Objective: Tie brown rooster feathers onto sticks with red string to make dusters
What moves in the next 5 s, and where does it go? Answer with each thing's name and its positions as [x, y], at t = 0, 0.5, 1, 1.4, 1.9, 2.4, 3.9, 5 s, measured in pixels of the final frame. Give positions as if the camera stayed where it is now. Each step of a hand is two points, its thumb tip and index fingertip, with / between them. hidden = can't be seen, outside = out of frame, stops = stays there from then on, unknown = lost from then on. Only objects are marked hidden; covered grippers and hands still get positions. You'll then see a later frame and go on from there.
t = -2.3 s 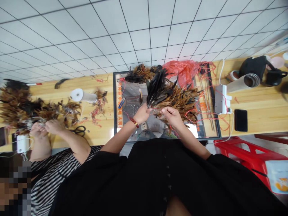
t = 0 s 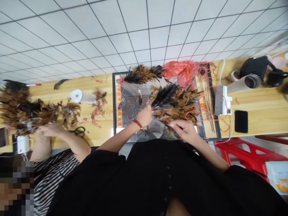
feather duster on a stick: [161, 99] [168, 125] [167, 95] [150, 94] [149, 96] [153, 95] [147, 89] [154, 93]
red string: [162, 120] [169, 117] [164, 119] [164, 115] [162, 113] [160, 117] [155, 108] [158, 117]
left hand: [152, 112]/[152, 110] [158, 124]/[156, 122] [161, 113]/[160, 113] [150, 105]/[153, 111] [152, 108]/[150, 110] [158, 112]/[154, 111] [151, 106]/[147, 108] [157, 107]/[154, 110]
right hand: [170, 125]/[169, 130] [176, 113]/[175, 116] [165, 122]/[166, 126] [173, 118]/[172, 121] [167, 121]/[167, 119] [154, 105]/[158, 108] [156, 112]/[159, 110] [156, 103]/[158, 101]

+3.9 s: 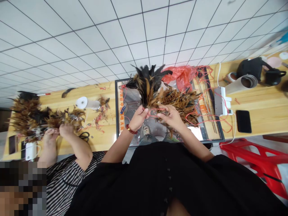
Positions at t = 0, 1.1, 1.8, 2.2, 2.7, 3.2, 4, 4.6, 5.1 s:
feather duster on a stick: [147, 93] [154, 96] [151, 97] [153, 96] [154, 98] [153, 97] [160, 100] [168, 122] [162, 99]
red string: [155, 110] [159, 119] [155, 114] [156, 115] [157, 116] [158, 115] [156, 113] [162, 113] [164, 117]
left hand: [151, 109]/[148, 111] [157, 109]/[154, 113] [152, 106]/[155, 109] [152, 107]/[155, 110] [157, 111]/[157, 112] [158, 110]/[157, 113] [156, 113]/[152, 112] [156, 120]/[161, 120] [159, 112]/[155, 114]
right hand: [157, 114]/[159, 112] [156, 105]/[158, 104] [160, 100]/[164, 102] [157, 101]/[161, 101] [153, 104]/[158, 106] [154, 103]/[158, 103] [158, 114]/[158, 118] [161, 113]/[162, 115] [167, 119]/[169, 122]

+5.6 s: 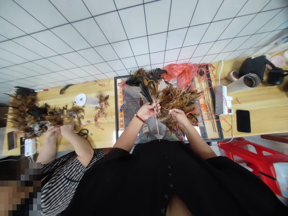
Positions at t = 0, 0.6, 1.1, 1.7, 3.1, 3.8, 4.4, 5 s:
feather duster on a stick: [151, 92] [148, 94] [151, 95] [155, 93] [144, 97] [124, 91] [131, 89] [141, 91]
red string: [165, 109] [155, 109] [157, 109] [162, 108] [166, 104] [166, 120] [148, 111] [152, 108]
left hand: [157, 104]/[156, 103] [153, 99]/[157, 104] [155, 101]/[159, 103] [161, 104]/[158, 109] [153, 103]/[152, 103] [135, 95]/[134, 95] [141, 91]/[141, 93] [151, 99]/[152, 97]
right hand: [169, 110]/[169, 114] [156, 114]/[155, 110] [159, 110]/[158, 113] [164, 107]/[164, 110] [174, 103]/[174, 106] [175, 124]/[182, 126] [154, 126]/[154, 127] [150, 112]/[153, 115]

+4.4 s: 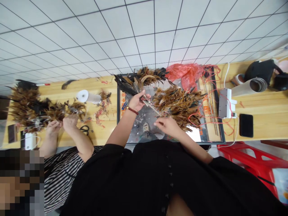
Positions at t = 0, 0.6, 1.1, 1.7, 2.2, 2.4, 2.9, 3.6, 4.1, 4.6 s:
feather duster on a stick: [135, 88] [145, 91] [144, 90] [147, 95] [149, 96] [149, 96] [146, 96] [146, 97] [147, 95] [142, 97]
left hand: [145, 90]/[145, 93] [155, 99]/[156, 98] [156, 99]/[154, 98] [156, 106]/[152, 104] [155, 106]/[155, 106] [155, 106]/[155, 106] [153, 103]/[152, 106] [154, 108]/[154, 105] [155, 108]/[153, 107] [150, 105]/[151, 107]
right hand: [156, 126]/[157, 128] [154, 112]/[156, 116] [155, 112]/[158, 109] [158, 107]/[159, 109] [154, 110]/[154, 110] [153, 111]/[153, 110] [153, 117]/[153, 116] [153, 115]/[154, 116] [152, 103]/[154, 105] [152, 112]/[155, 112]

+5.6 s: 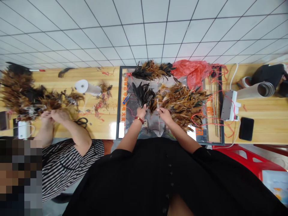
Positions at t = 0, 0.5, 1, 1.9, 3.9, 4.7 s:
feather duster on a stick: [143, 96] [143, 95] [153, 89] [156, 89] [164, 93] [167, 95]
right hand: [157, 110]/[156, 111] [148, 113]/[149, 113] [153, 104]/[156, 105] [154, 103]/[159, 105] [159, 110]/[161, 109] [159, 106]/[168, 109]

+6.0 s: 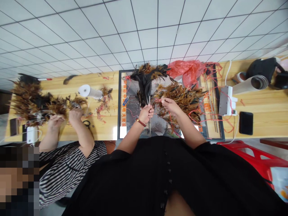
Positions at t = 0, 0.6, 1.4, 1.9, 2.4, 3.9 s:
feather duster on a stick: [146, 88] [156, 85] [164, 96] [166, 115] [171, 108] [167, 119]
red string: [158, 100] [158, 107] [160, 109] [158, 106] [158, 114] [152, 109]
left hand: [152, 102]/[150, 108] [152, 101]/[151, 106] [158, 108]/[157, 112] [156, 113]/[154, 112] [155, 114]/[154, 115] [153, 116]/[156, 115]
right hand: [159, 100]/[160, 102] [163, 107]/[162, 108] [165, 107]/[164, 109] [158, 103]/[157, 105] [163, 113]/[163, 116] [153, 107]/[153, 108]

